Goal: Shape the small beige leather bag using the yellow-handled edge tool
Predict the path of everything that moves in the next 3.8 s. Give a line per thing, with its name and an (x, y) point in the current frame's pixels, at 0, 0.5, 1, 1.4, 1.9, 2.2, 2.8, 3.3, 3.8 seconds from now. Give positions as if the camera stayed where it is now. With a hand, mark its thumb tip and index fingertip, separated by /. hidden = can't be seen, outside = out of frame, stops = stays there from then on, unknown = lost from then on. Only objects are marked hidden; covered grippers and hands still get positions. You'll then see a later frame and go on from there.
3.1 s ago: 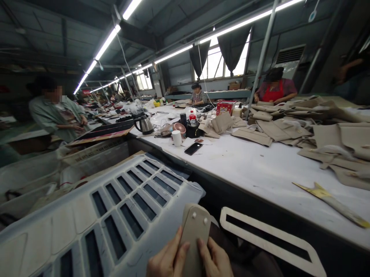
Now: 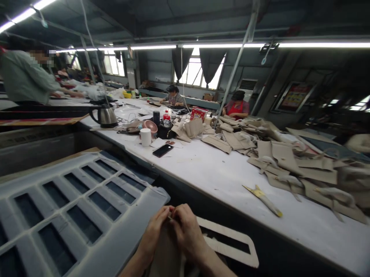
small beige leather bag: (168, 250) (166, 234) (159, 257) outside outside outside outside outside (158, 267)
left hand: (170, 211)/(175, 211) (175, 213)/(178, 217) (174, 230)/(179, 222) (173, 238)/(182, 228) (174, 244)/(183, 232) (173, 245)/(183, 233) (152, 222)/(173, 218) (170, 249)/(171, 220) (161, 227)/(164, 221)
right hand: (177, 221)/(174, 222) (174, 226)/(171, 220) (164, 248)/(163, 246) (172, 264)/(160, 260) outside outside (165, 235)/(165, 244) (167, 229)/(165, 237) (168, 247)/(174, 239)

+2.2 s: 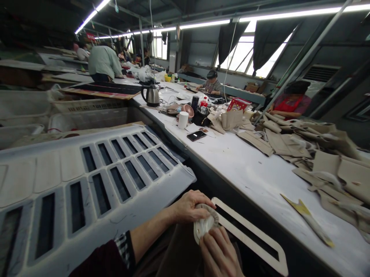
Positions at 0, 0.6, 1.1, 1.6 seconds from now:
small beige leather bag: (188, 248) (188, 233) (191, 232) (193, 226)
left hand: (208, 216)/(218, 210) (195, 191)/(208, 195) (206, 217)/(206, 196) (198, 197)/(199, 194)
right hand: (211, 249)/(199, 243) (205, 204)/(204, 211) (203, 201)/(202, 206) (201, 215)/(205, 212)

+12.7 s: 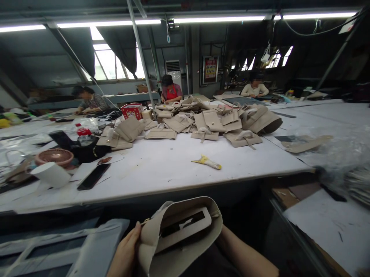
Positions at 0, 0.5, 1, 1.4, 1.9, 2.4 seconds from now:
slotted cream oblong frame: (183, 227) (181, 227) (174, 228) stops
left hand: (142, 222)/(151, 225) (132, 228)/(138, 237) (141, 231)/(144, 239) (143, 232)/(140, 251) (140, 237)/(134, 260) (126, 233)/(131, 260)

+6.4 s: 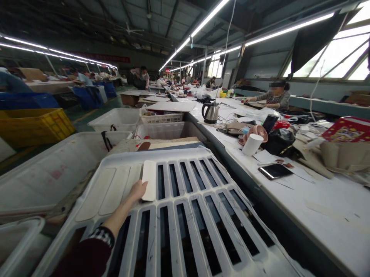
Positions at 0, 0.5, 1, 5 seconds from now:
cream oblong panel with fabric lining: (149, 181) (149, 158) (237, 191) hidden
left hand: (148, 182)/(147, 183) (146, 160)/(148, 164) (232, 236)/(223, 237) outside

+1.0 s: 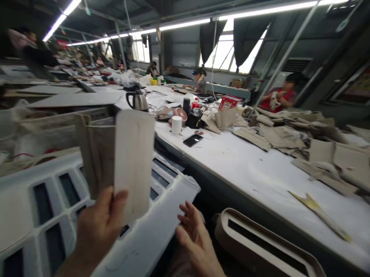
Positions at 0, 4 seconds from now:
cream oblong panel with fabric lining: (132, 164) (281, 247)
left hand: (126, 197)/(123, 202) (230, 214)/(236, 217)
right hand: (181, 230)/(187, 206) (241, 236)/(232, 222)

